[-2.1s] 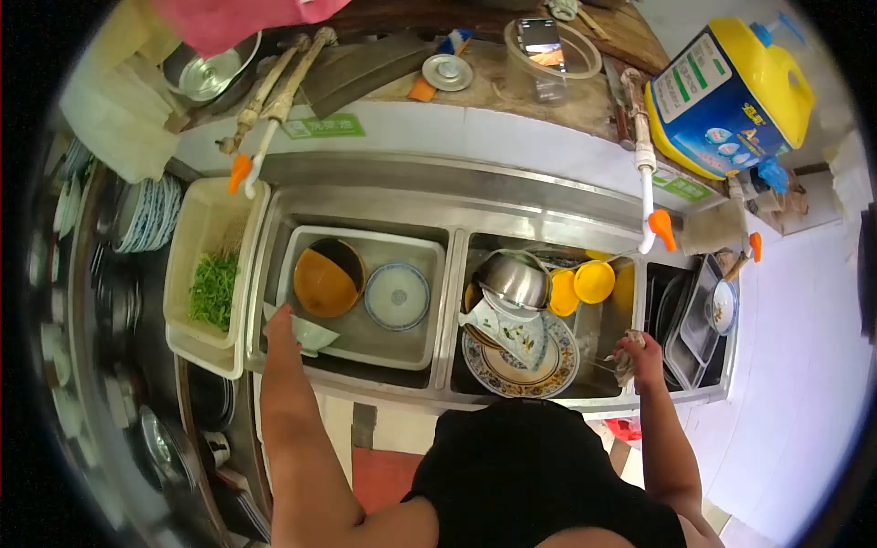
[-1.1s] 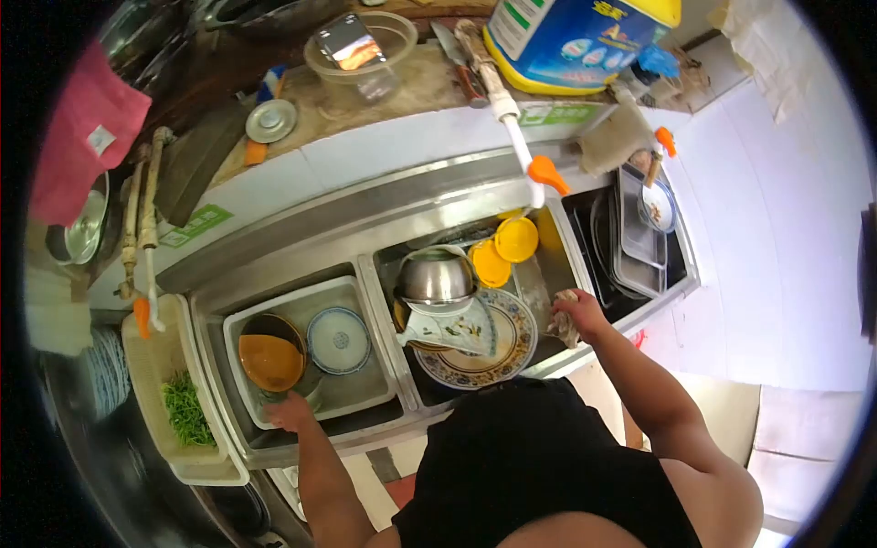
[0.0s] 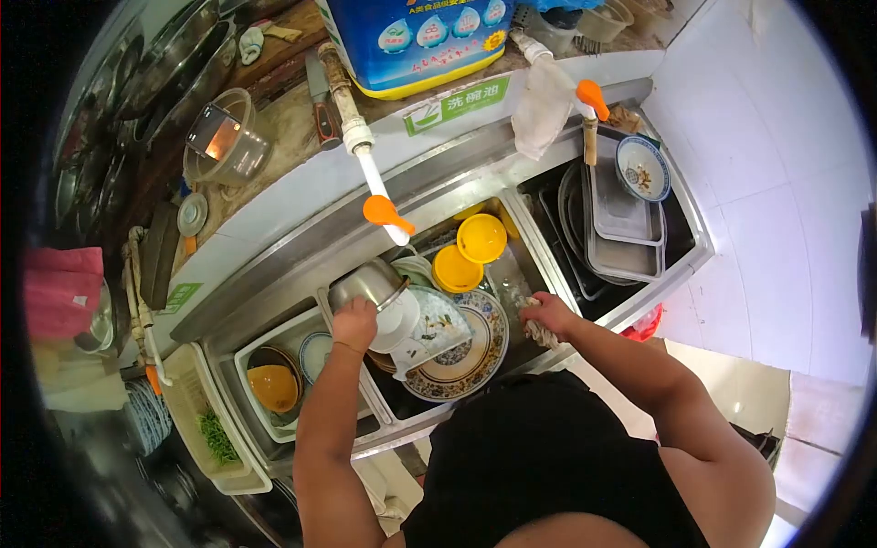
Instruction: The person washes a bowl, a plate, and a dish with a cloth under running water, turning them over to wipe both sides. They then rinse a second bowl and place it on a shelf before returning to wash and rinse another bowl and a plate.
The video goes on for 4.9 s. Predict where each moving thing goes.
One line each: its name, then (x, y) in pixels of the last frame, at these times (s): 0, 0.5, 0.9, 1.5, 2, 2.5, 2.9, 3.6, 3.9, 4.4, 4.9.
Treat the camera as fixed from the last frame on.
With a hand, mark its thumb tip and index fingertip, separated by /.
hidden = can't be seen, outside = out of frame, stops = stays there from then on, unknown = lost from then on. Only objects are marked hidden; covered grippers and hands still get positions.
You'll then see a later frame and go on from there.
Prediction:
stainless steel bowl: (367, 288) (336, 271) (415, 249) (441, 259) (447, 250) (432, 246) (444, 245) (424, 245) (443, 239) (428, 242) (434, 245)
beige dishcloth: (539, 325) (535, 330) (487, 267) (424, 239) (410, 265) (403, 281) (403, 269) (431, 268) (419, 284) stops
left hand: (369, 313)/(369, 313) (327, 298)/(321, 302) (383, 286)/(382, 282) (407, 298)/(406, 282) (409, 290)/(406, 274) (395, 288)/(393, 268) (402, 285)/(402, 268) (377, 271)/(381, 266) (402, 273)/(402, 266) (409, 287)/(393, 275) (407, 290)/(395, 267)
right hand: (524, 315)/(521, 310) (522, 320)/(519, 312) (475, 255)/(474, 236) (416, 254)/(410, 238) (411, 269)/(405, 258) (415, 281)/(411, 272) (406, 279)/(403, 262) (441, 296)/(433, 280) (416, 301)/(403, 284) (435, 309)/(426, 296) (441, 308)/(433, 298)

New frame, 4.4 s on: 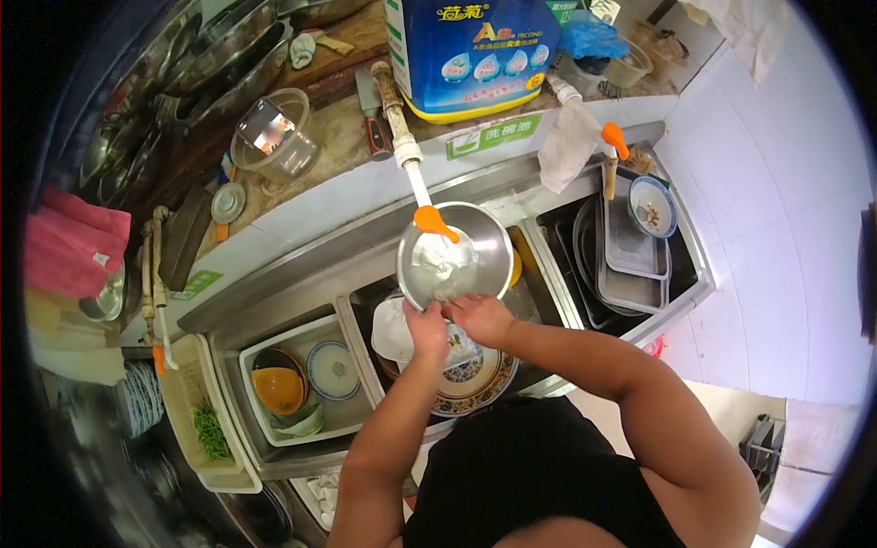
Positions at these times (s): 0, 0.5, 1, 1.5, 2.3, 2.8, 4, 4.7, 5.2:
stainless steel bowl: (455, 260) (460, 263) (454, 286) (452, 279) (461, 274) (450, 276) (488, 312) (447, 276) (446, 275)
beige dishcloth: (451, 297) (450, 298) (472, 291) (479, 283) (477, 296) (475, 296) (491, 264) (433, 284) (425, 265)
left hand: (436, 300)/(420, 288) (434, 302)/(422, 281) (409, 299)/(397, 258) (412, 291)/(409, 260) (425, 307)/(413, 279) (425, 310)/(417, 279) (472, 315)/(463, 315) (395, 259)/(423, 263) (403, 259)/(425, 265)
right hand: (459, 322)/(451, 310) (464, 321)/(457, 312) (480, 320)/(466, 309) (484, 301)/(476, 296) (488, 319)/(481, 314) (490, 318)/(481, 313) (494, 293)/(491, 273) (439, 291)/(423, 262) (419, 278)/(423, 250)

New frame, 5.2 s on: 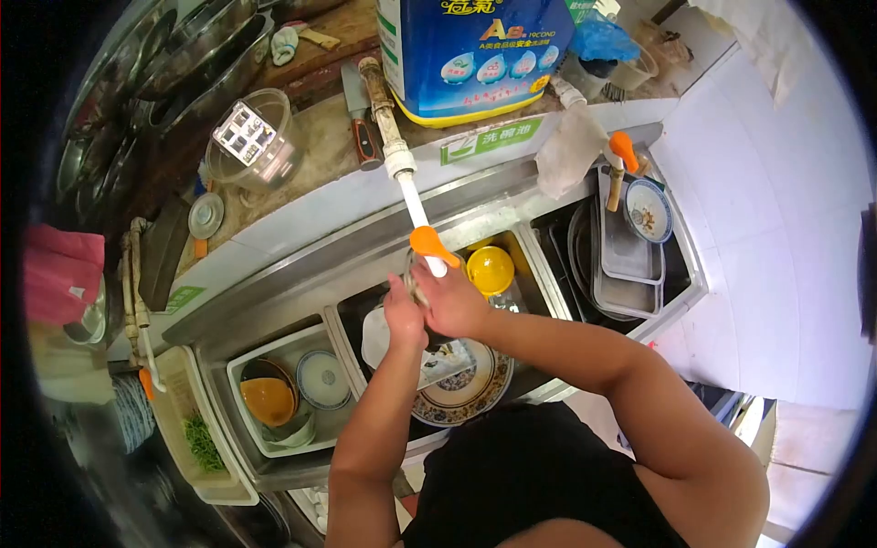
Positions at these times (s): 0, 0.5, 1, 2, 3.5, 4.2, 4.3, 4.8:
stainless steel bowl: (441, 292) (441, 300) (433, 287) (463, 301) (464, 315) (498, 290) (495, 294) (528, 300)
beige dishcloth: (419, 284) (413, 269) (491, 280) (456, 245) (500, 308) (526, 263) (521, 264) (543, 254)
left hand: (395, 274)/(418, 279) (395, 278)/(413, 272) (383, 298)/(397, 278) (422, 298)/(425, 303) (449, 375)/(449, 367) (477, 326)/(466, 294) (491, 332)/(478, 301) (464, 317)/(440, 287)
right hand: (413, 297)/(418, 268) (416, 287)/(420, 258) (486, 285)/(496, 265) (455, 245)/(459, 238) (486, 317)/(480, 305) (525, 293)/(539, 256) (521, 293)/(534, 258) (546, 281)/(557, 249)

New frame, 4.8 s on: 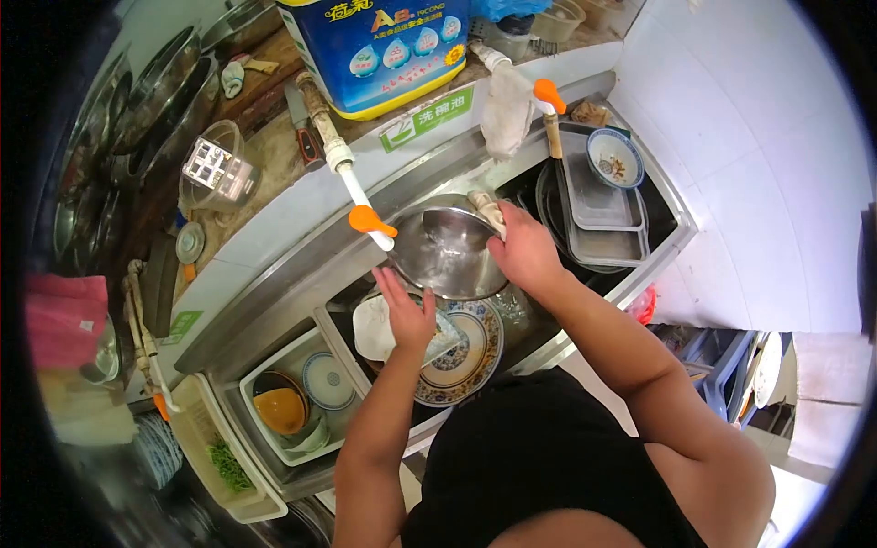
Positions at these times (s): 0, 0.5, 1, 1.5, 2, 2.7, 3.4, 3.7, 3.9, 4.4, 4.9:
stainless steel bowl: (447, 248) (405, 283) (289, 391) (324, 432) (305, 381) (313, 389) stops
white square dish with flower print: (380, 327) (380, 327) (380, 327) (380, 327) (380, 327) (385, 326) (386, 319) (411, 267) (405, 253) (371, 266) (385, 255)
beige dishcloth: (488, 212) (481, 311) (522, 305) (521, 327) (510, 333) (501, 323) (463, 318) (458, 240) (461, 204) (391, 289) (393, 296)
left hand: (431, 291)/(402, 265) (435, 307)/(430, 299) (307, 414)/(280, 405) (322, 438)/(326, 437) (317, 389)/(324, 390) (377, 347)/(380, 362) (374, 350)/(372, 344) (400, 307)/(404, 285) (389, 281)/(388, 263) (334, 273)/(347, 264) (353, 265)/(363, 257)
right hand: (496, 238)/(501, 205) (468, 288)/(468, 285) (516, 297)/(515, 296) (515, 317)/(515, 316) (506, 326)/(506, 324) (491, 314)/(492, 316) (456, 308)/(452, 310) (440, 253)/(432, 240) (442, 221)/(450, 210) (413, 299)/(386, 290) (404, 317)/(381, 294)

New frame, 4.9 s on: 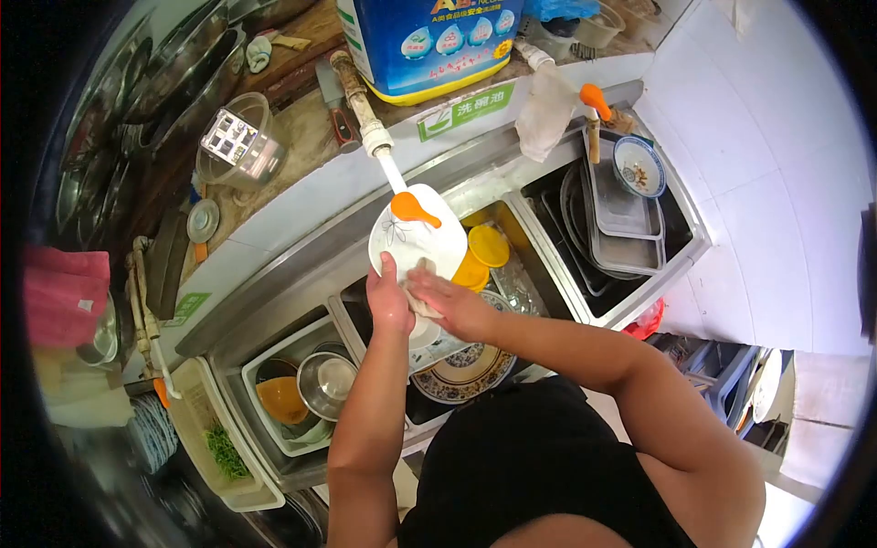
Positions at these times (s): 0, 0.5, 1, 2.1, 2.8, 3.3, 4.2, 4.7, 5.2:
white square dish with flower print: (418, 247) (416, 257) (423, 271) (454, 271) (438, 269) (436, 270) (423, 270) (429, 273) (419, 277)
beige dishcloth: (423, 289) (449, 267) (472, 227) (430, 281) (434, 293) (482, 245) (393, 260) (396, 262) (432, 279)
left hand: (382, 254)/(391, 247) (385, 261)/(393, 254) (408, 285)/(402, 269) (432, 308)/(429, 264) (404, 282)/(408, 267) (387, 267)/(404, 264) (420, 287)/(414, 263) (423, 294)/(417, 272) (422, 293)/(417, 270)
right hand: (433, 311)/(411, 287) (459, 288)/(440, 271) (469, 238)/(467, 206) (439, 293)/(433, 278) (452, 313)/(447, 300) (461, 253)/(452, 230) (395, 256)/(389, 244) (389, 273)/(390, 265) (397, 247)/(397, 240)

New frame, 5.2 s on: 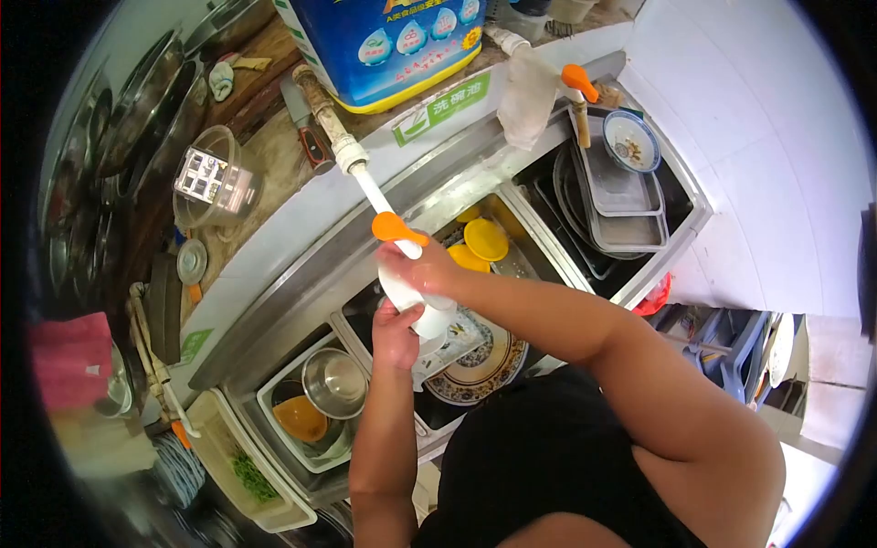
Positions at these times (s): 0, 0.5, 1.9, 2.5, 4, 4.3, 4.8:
white square dish with flower print: (415, 289) (425, 294) (415, 289) (433, 297) (426, 306) (398, 292) (459, 263)
beige dishcloth: (429, 290) (439, 254) hidden hidden (477, 289) (455, 284) (512, 292)
left hand: (420, 306)/(412, 283) (416, 334)/(414, 297) (413, 326)/(403, 291) (415, 334)/(416, 300) (455, 297)/(426, 264) (394, 301)/(375, 267) (425, 270)/(441, 260)
right hand: (388, 263)/(388, 255) (429, 243)/(425, 248) (410, 248)/(406, 236) (435, 241)/(440, 244) (447, 252)/(430, 275) (420, 253)/(404, 261) (491, 258)/(483, 251)

